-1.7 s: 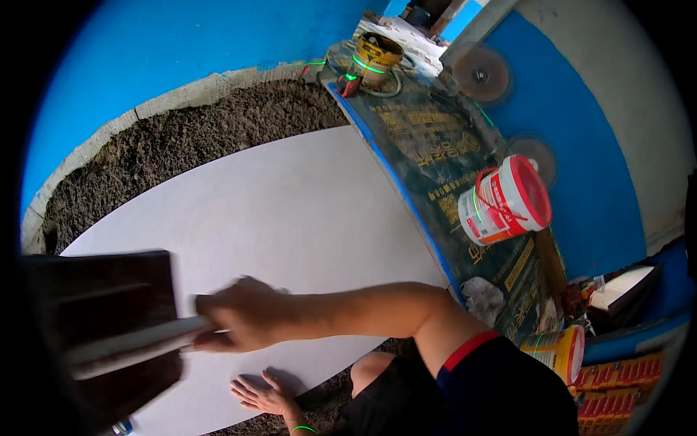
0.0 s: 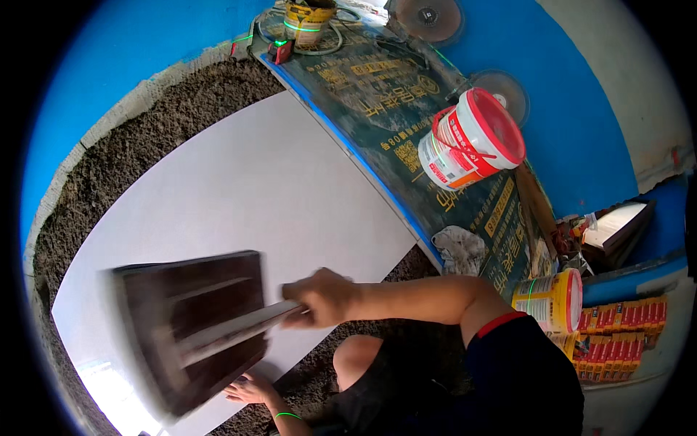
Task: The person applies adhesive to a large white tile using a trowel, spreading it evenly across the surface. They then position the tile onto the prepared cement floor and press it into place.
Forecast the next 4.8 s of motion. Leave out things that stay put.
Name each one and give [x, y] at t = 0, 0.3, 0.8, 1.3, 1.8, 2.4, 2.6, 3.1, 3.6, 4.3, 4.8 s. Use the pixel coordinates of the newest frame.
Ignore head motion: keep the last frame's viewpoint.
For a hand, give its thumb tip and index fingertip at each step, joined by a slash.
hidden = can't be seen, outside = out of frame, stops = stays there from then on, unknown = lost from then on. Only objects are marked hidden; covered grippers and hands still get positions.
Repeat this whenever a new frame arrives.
reddish rubber tile beater with white handle: [198, 330] [269, 230] [303, 239] [312, 247] [331, 239] [339, 231] [300, 202] [328, 228] [208, 86] [298, 228] [359, 248]
right hand: [273, 315]/[288, 300] [287, 243]/[307, 251] [318, 254]/[337, 268] [332, 260]/[349, 273] [348, 253]/[358, 272] [345, 245]/[354, 266] [345, 252]/[350, 252] [338, 240]/[350, 257] [254, 134]/[264, 148] [307, 240]/[315, 257] [370, 269]/[376, 277]

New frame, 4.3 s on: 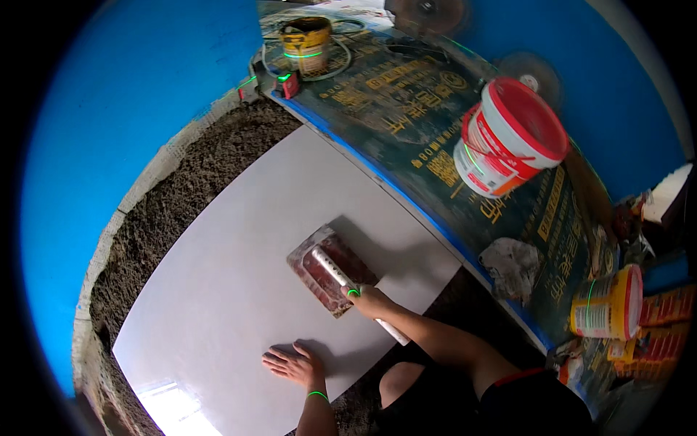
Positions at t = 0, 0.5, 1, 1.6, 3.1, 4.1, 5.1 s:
reddish rubber tile beater with white handle: [332, 270] [394, 285] [370, 280] [356, 284] [363, 283] [255, 309] [246, 311]
blue tape roll with upright steel ruler: outside outside outside outside outside [140, 387] [120, 371]
left hand: [293, 345]/[267, 351] [284, 343]/[259, 350] [286, 350]/[261, 349] [387, 392]/[381, 392] outside [147, 384]/[142, 388] [134, 368]/[126, 377]
right hand: [340, 283]/[354, 295] [404, 307]/[415, 310] [370, 307]/[377, 317] [409, 358]/[405, 356] [409, 312]/[412, 318] [266, 318]/[274, 294] [255, 318]/[264, 300]

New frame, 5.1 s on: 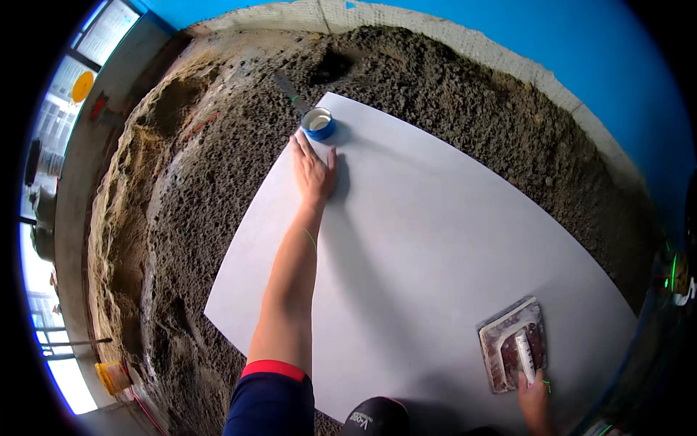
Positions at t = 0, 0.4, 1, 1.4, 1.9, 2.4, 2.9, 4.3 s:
reddish rubber tile beater with white handle: [515, 346] [520, 335] [281, 338] [315, 341] [159, 312] [146, 326] [233, 343] [472, 394]
left hand: [333, 149]/[304, 132] [305, 340]/[277, 322] [305, 350]/[274, 344] [299, 350]/[275, 347] [298, 353]/[275, 348] [296, 356]/[275, 350] [293, 355]/[269, 346] [351, 369]/[326, 357]
right hand: [524, 376]/[538, 373] [526, 361]/[535, 364] [359, 409]/[384, 418] [336, 366]/[364, 365] [222, 370]/[254, 364] [206, 381]/[246, 380] [298, 404]/[335, 398] [479, 409]/[483, 402]

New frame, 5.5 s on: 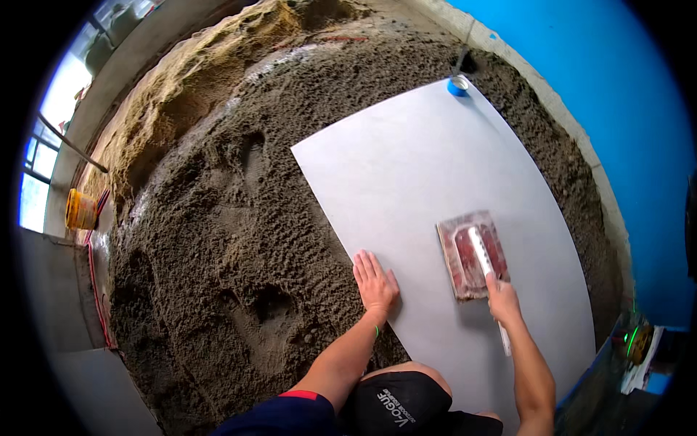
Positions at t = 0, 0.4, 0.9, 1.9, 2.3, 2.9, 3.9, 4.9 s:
reddish rubber tile beater with white handle: [473, 255] [393, 163] [448, 102] [516, 232] [499, 336] [513, 351] [529, 391] [532, 399]
left hand: [389, 269]/[369, 250] [389, 273]/[369, 254] [385, 268]/[364, 249] [381, 264]/[365, 244] [378, 254]/[361, 237] [371, 235]/[349, 217] [426, 280]/[420, 254] [453, 325]/[455, 300]
right hand: [490, 272]/[489, 289] [426, 204]/[435, 215] [490, 148]/[485, 182] [523, 298]/[518, 311] [497, 354]/[487, 362] [508, 375]/[492, 382] [511, 413]/[494, 416] [515, 419]/[494, 417]

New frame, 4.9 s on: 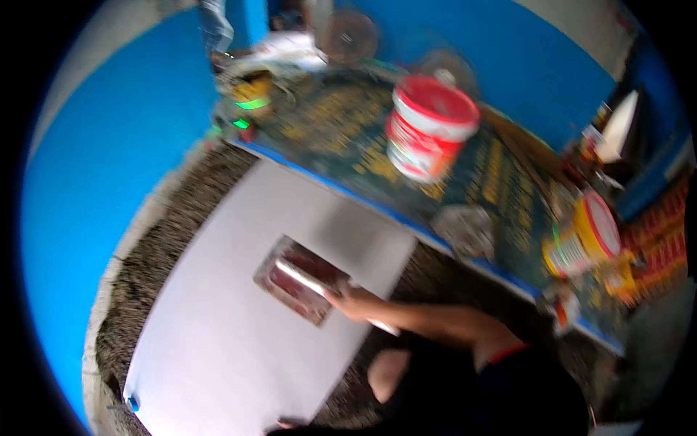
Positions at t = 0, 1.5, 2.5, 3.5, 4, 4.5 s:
reddish rubber tile beater with white handle: [302, 279] [329, 278] [352, 259] [316, 307] [154, 412] [271, 270]
left hand: [283, 375]/[263, 379] [324, 355]/[298, 361] unknown
right hand: [328, 293]/[343, 304] [383, 312]/[388, 311] [390, 281]/[398, 297] [329, 316]/[352, 323] [194, 400]/[206, 383] [284, 271]/[309, 280]

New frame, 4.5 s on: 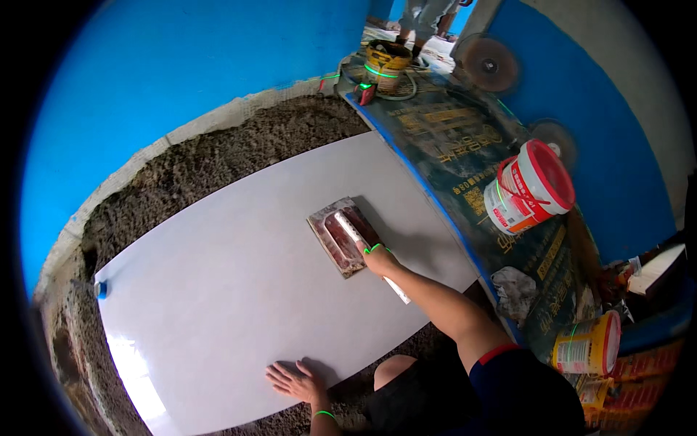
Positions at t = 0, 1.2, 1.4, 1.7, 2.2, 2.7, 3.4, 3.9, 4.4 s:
reddish rubber tile beater with white handle: [346, 235] [132, 297] [137, 261] [237, 272] [157, 363] [165, 379] [144, 397] [233, 331] [296, 325]
left hand: [299, 364]/[275, 364] [213, 393]/[196, 402] [213, 389]/[196, 398] [215, 387]/[198, 395] [211, 405]/[203, 420] [216, 402]/[204, 415] [216, 409]/[205, 419] [211, 409]/[201, 417] [200, 407]/[190, 417]
right hand: [361, 244]/[377, 265] [184, 310]/[217, 319] [189, 296]/[210, 295] [255, 274]/[284, 285] [172, 356]/[196, 362] [170, 372]/[187, 368] [147, 386]/[164, 384] [242, 320]/[267, 321] [322, 329]/[339, 320]

